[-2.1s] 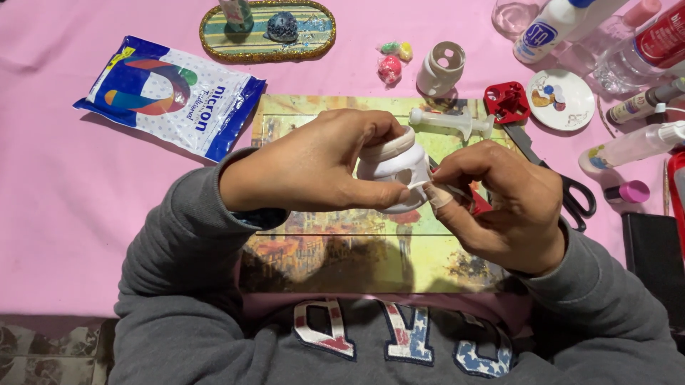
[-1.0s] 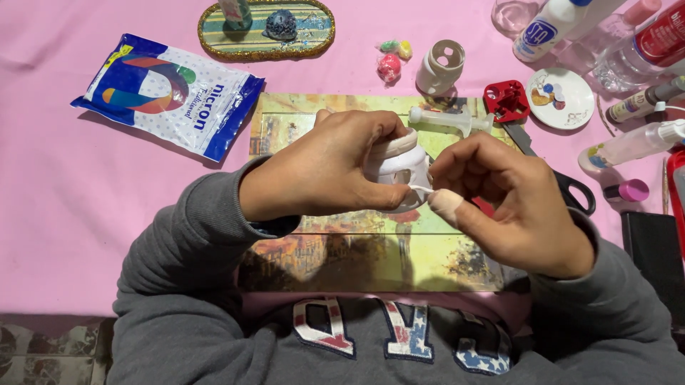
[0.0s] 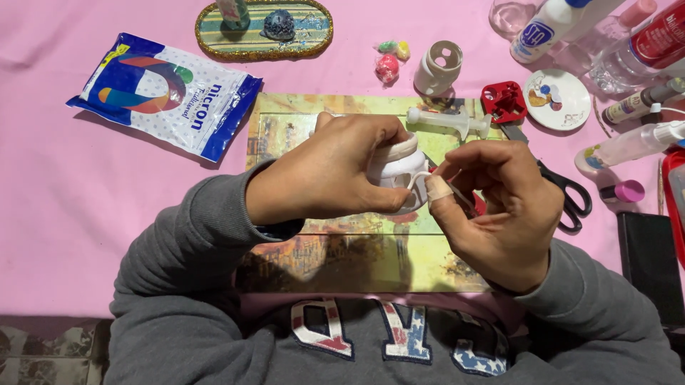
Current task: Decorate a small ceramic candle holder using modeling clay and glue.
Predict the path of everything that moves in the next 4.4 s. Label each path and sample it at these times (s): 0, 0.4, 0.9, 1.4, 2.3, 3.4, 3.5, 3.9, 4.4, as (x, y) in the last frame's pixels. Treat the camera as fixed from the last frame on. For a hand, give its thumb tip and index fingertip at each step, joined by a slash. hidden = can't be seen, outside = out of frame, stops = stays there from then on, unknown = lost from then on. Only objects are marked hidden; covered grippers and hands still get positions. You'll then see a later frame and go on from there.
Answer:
thin white clay strip: (418, 176) (418, 176) (427, 188) (423, 189) (421, 178) (412, 178) stops
left hand: (407, 194)/(392, 168) (409, 195)/(395, 167) (413, 202)/(398, 165) (414, 205)/(396, 168) (410, 201)/(391, 171) (407, 201)/(389, 169) (407, 200)/(392, 170) (408, 191)/(397, 176) (414, 174)/(399, 173)
right hand: (431, 180)/(456, 157) (422, 180)/(452, 163) (454, 191)/(450, 178) (438, 181)/(443, 179) (431, 190)/(437, 175) (419, 198)/(438, 181) (418, 202)/(439, 183) (420, 197)/(437, 182) (419, 202)/(439, 187)

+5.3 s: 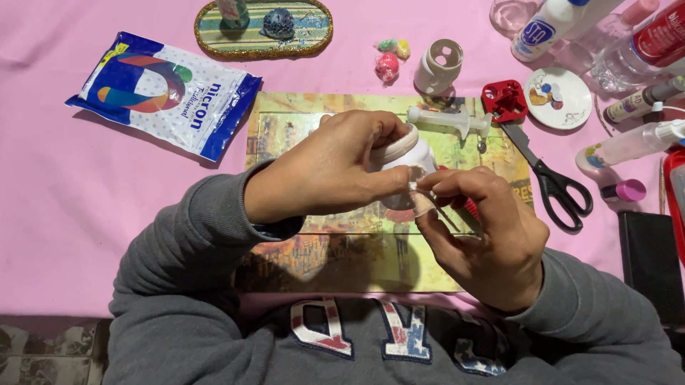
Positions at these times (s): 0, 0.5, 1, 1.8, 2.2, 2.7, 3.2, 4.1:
thin white clay strip: (413, 185) (416, 185) (417, 187) (415, 189) (416, 189) (415, 191) (416, 194) (417, 200)
left hand: (417, 173)/(405, 167) (412, 181)/(401, 169) (410, 184)/(396, 170) (413, 183)/(403, 170) (409, 185)/(402, 168) (414, 184)/(403, 167) (407, 191)/(401, 172) (416, 182)/(403, 172)
right hand: (422, 204)/(443, 190) (424, 204)/(446, 188) (429, 202)/(450, 184) (429, 195)/(452, 182) (432, 185)/(455, 172) (433, 180)/(452, 173) (439, 186)/(449, 183) (438, 167)/(454, 161)

